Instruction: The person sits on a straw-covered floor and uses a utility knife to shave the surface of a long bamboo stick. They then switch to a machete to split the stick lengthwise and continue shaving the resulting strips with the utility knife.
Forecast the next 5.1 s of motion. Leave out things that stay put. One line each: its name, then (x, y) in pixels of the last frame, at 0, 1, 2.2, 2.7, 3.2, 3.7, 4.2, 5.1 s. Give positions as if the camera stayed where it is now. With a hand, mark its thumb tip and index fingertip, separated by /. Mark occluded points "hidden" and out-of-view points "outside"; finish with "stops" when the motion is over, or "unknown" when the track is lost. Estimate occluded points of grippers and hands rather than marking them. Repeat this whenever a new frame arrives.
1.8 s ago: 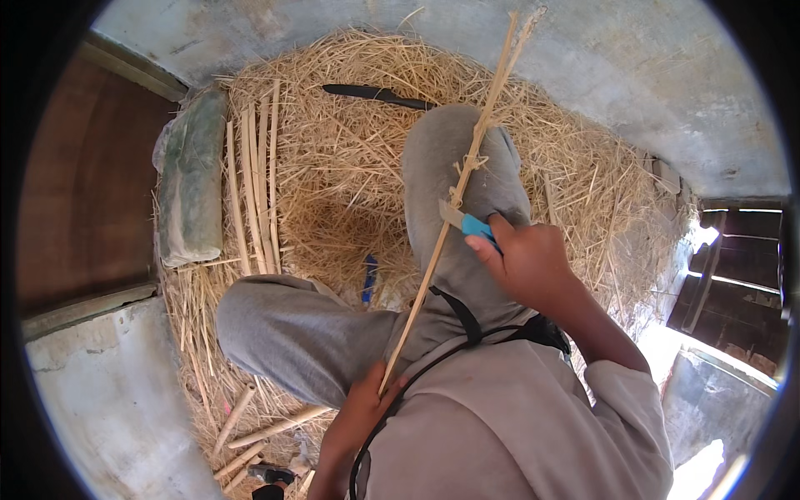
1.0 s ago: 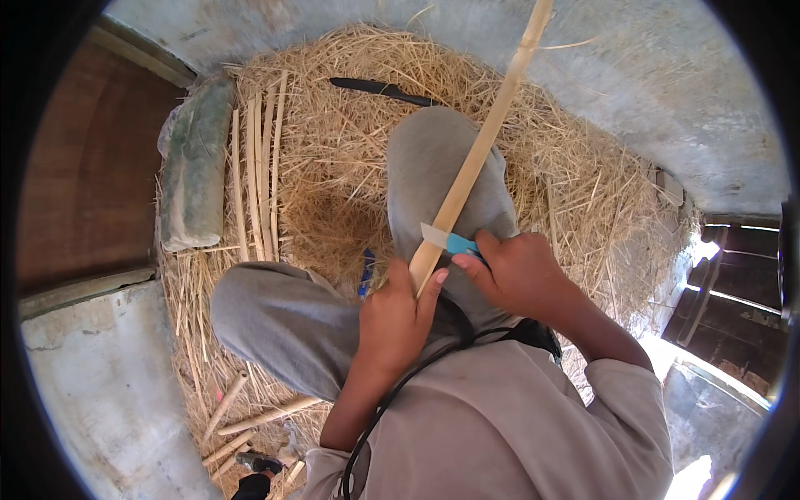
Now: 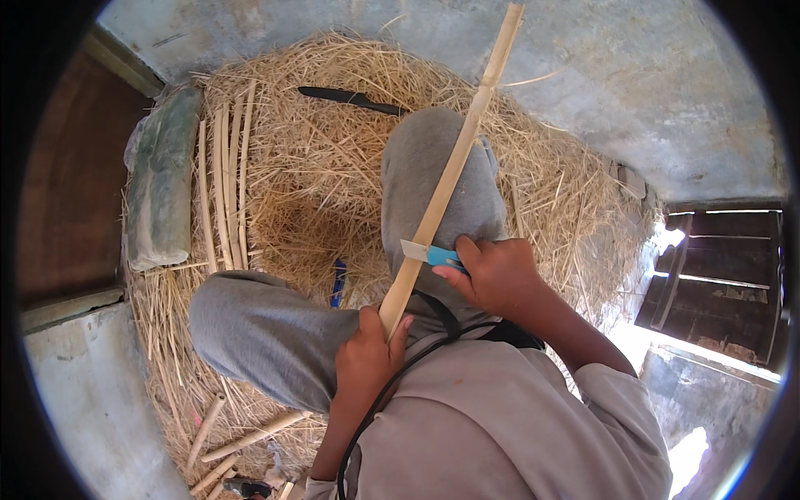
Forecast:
long bamboo strip: (450, 177) (449, 210) (413, 166) (453, 145) (456, 150) (445, 173) (442, 175) (462, 198)
light blue utility knife: (442, 257) (453, 259) (446, 217) (448, 230) (448, 235) (450, 231) (451, 238) (469, 219)
left hand: (409, 322)/(377, 322) (384, 365)/(354, 367) (388, 295)/(374, 286) (413, 265)/(397, 264) (408, 279)/(398, 284) (400, 317)/(391, 317) (398, 314)/(388, 317) (398, 352)/(386, 347)
right hand: (438, 275)/(471, 261) (449, 271)/(478, 259) (445, 230)/(467, 229) (447, 248)/(472, 242) (443, 249)/(466, 240) (445, 245)/(467, 233) (447, 253)/(471, 241) (456, 243)/(482, 237)

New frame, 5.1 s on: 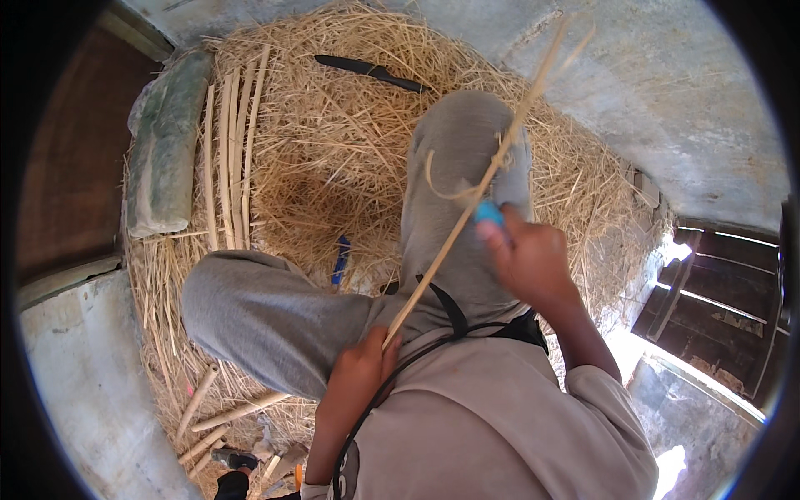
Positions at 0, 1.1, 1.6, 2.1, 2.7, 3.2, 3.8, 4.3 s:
long bamboo strip: (481, 189) (492, 153) (485, 188) (468, 152) (474, 153) (485, 169) (480, 188) (496, 141)
light blue utility knife: (489, 214) (479, 226) (492, 225) (468, 226) (462, 230) (477, 230) (497, 220) (466, 226)
left hand: (399, 343)/(388, 337) (418, 299)/(404, 288) (402, 344)/(392, 335) (404, 299)/(391, 289) (408, 299)/(392, 273) (411, 318)/(396, 301) (398, 341)/(385, 326) (433, 277)/(414, 274)
right hand: (473, 238)/(500, 234) (472, 239)/(499, 239) (484, 235)/(506, 236) (461, 243)/(486, 238) (459, 239)/(488, 237) (466, 247)/(499, 242) (484, 236)/(508, 231) (458, 244)/(481, 236)

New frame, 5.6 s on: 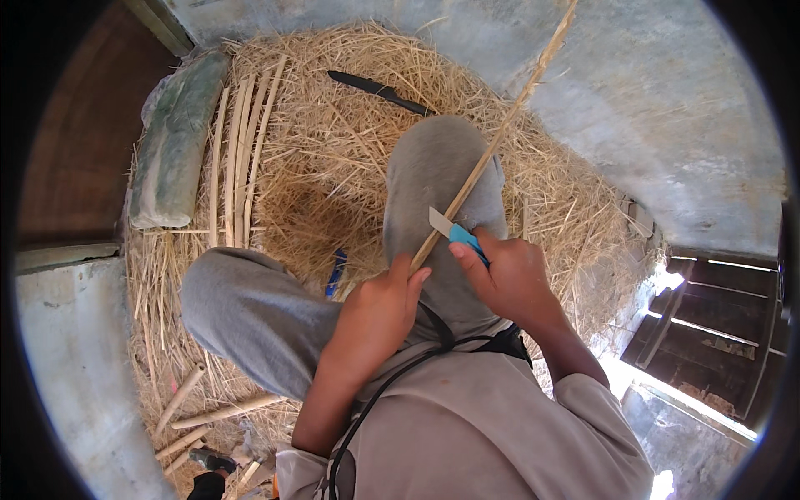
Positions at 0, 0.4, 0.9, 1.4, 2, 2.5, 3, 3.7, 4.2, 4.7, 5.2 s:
long bamboo strip: (494, 146) (489, 189) (489, 160) (486, 183) (449, 199) (464, 166) (464, 199) (456, 221) (471, 171) (477, 195) (475, 216)
light blue utility knife: (462, 237) (485, 230) (461, 237) (474, 237) (452, 234) (444, 247) (460, 249) (469, 250) (453, 244) (466, 247) (480, 239)
left hand: (423, 275)/(404, 275) (403, 327)/(389, 325) (422, 282)/(407, 281) (404, 321)/(392, 318) (376, 361)/(359, 364) (403, 294)/(385, 293) (410, 320)/(388, 310) (373, 369)/(364, 361) (399, 305)/(390, 299) (396, 326)/(389, 320) (375, 354)/(371, 349)
right hand: (453, 252)/(479, 256) (477, 242)/(497, 258) (454, 248)/(479, 258) (467, 248)/(490, 257) (442, 250)/(472, 257) (439, 261)/(468, 261) (454, 265)/(483, 266) (463, 263)/(488, 255) (447, 262)/(471, 262) (456, 265)/(482, 261) (468, 251)/(490, 256)

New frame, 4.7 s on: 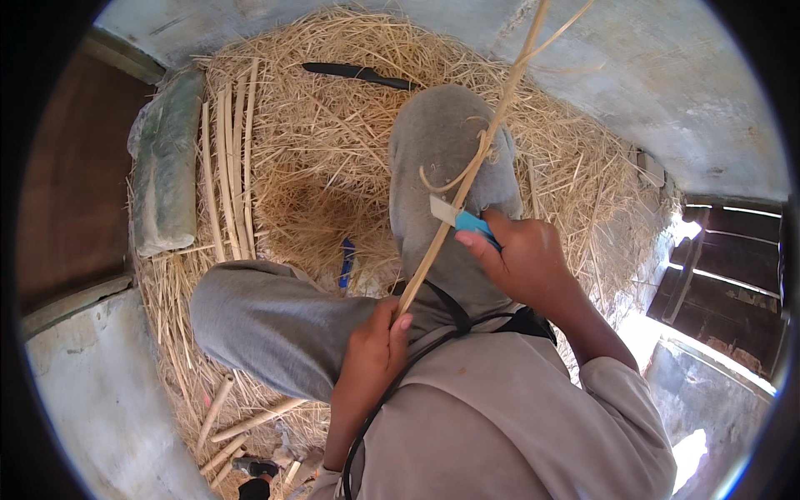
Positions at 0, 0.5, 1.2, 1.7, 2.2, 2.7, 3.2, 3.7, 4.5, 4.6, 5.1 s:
long bamboo strip: (475, 166) (476, 189) (471, 160) (474, 166) (468, 191) (468, 175) (452, 175) (465, 176) (192, 254) (209, 231) (250, 156)
light blue utility knife: (470, 224) (482, 214) (471, 217) (472, 223) (483, 223) (479, 212) (465, 212) (485, 204) (354, 162) (379, 158) (379, 158)
black machete: (364, 74) (364, 74) (364, 74) (364, 74) (364, 74) (364, 74) (364, 74) (364, 74) (364, 74) (364, 74) (356, 46)
left hand: (407, 316)/(401, 309) (389, 347)/(386, 341) (432, 279)/(404, 263) (428, 291)/(401, 274) (409, 331)/(383, 315) (412, 319)/(388, 305) (407, 330)/(379, 315) (403, 346)/(383, 334) (168, 214)/(194, 231) (202, 223)/(226, 233) (266, 182)/(265, 191)
right hand: (462, 245)/(490, 236) (472, 229)/(498, 229) (463, 232)/(493, 232) (465, 235)/(498, 231) (474, 239)/(505, 232) (467, 225)/(495, 214) (456, 222)/(481, 212) (475, 214)/(495, 200) (360, 163)/(370, 152) (364, 136)/(373, 129) (391, 88)/(397, 71)

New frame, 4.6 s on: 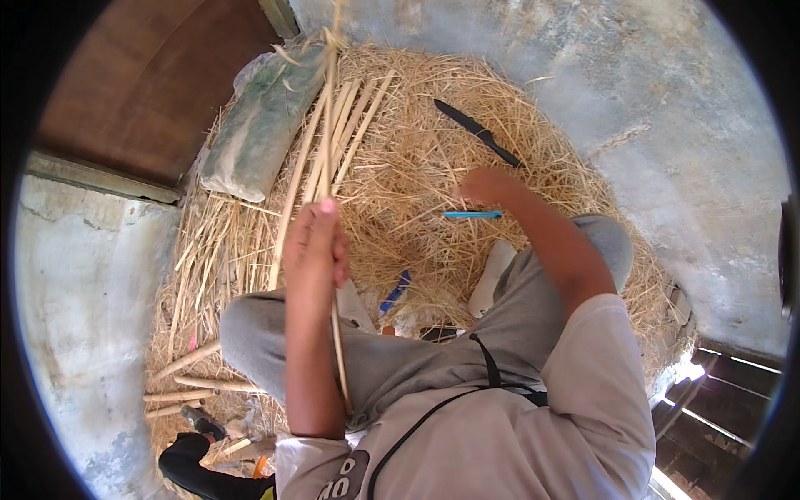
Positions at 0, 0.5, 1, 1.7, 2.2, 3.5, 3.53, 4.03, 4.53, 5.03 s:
long bamboo strip: (329, 210) (394, 167) (396, 179) (381, 177) (399, 165) (417, 173) (419, 171) (398, 164) (391, 151) (408, 158)
black machete: (480, 131) (489, 108) (501, 75) (435, 144) (411, 179) (462, 82) (464, 77) (443, 114) (411, 155) (427, 116)
left hand: (329, 200)/(341, 220) (401, 197)/(393, 203) (407, 221)/(408, 216) (382, 260)/(384, 261) (396, 265)/(393, 269) (402, 277)/(396, 282) (403, 278)/(397, 283) (392, 264)/(388, 273) (397, 253)/(389, 250) (410, 256)/(388, 269)
right hand: (463, 189)/(472, 187) (497, 157)/(508, 143) (517, 106)/(521, 108) (474, 175)/(485, 163) (463, 183)/(469, 178) (483, 136)/(489, 152) (482, 136)/(488, 152) (470, 156)/(478, 155) (467, 177)/(476, 159) (468, 160)/(482, 151)

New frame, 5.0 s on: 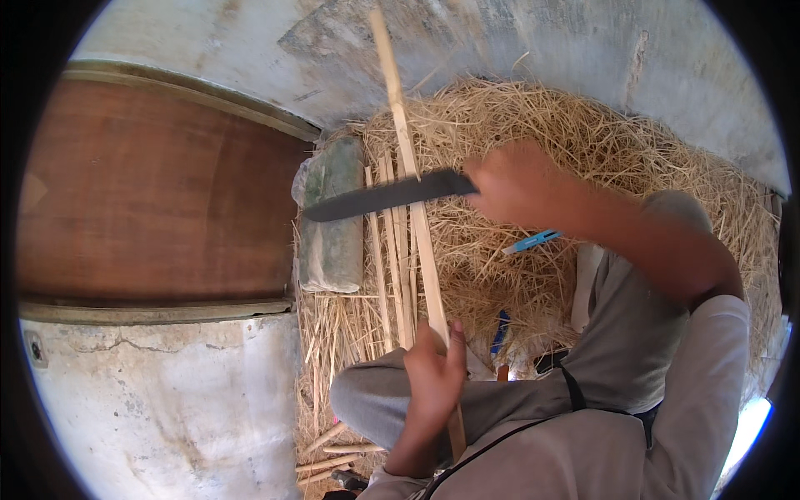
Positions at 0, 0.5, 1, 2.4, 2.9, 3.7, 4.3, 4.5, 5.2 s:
long bamboo strip: (422, 235) (417, 243) (437, 247) (425, 240) (421, 240) (442, 238) (451, 250) (441, 245) (441, 249)
black machete: (419, 189) (420, 225) (425, 128) (427, 128) (420, 232) (426, 123) (443, 121) (421, 235) (419, 234)
left hand: (457, 323)/(444, 338) (447, 327)/(439, 336) (458, 333)/(453, 342) (469, 343)/(453, 360) (461, 345)/(451, 358) (467, 347)/(459, 355) stops
right hand: (477, 207)/(485, 192) (467, 198)/(481, 192) (479, 146)/(495, 146) (475, 165)/(496, 177) (470, 186)/(481, 176) (480, 168)/(495, 175) (484, 159)/(494, 163) (484, 187)/(489, 180) (477, 197)/(488, 187)

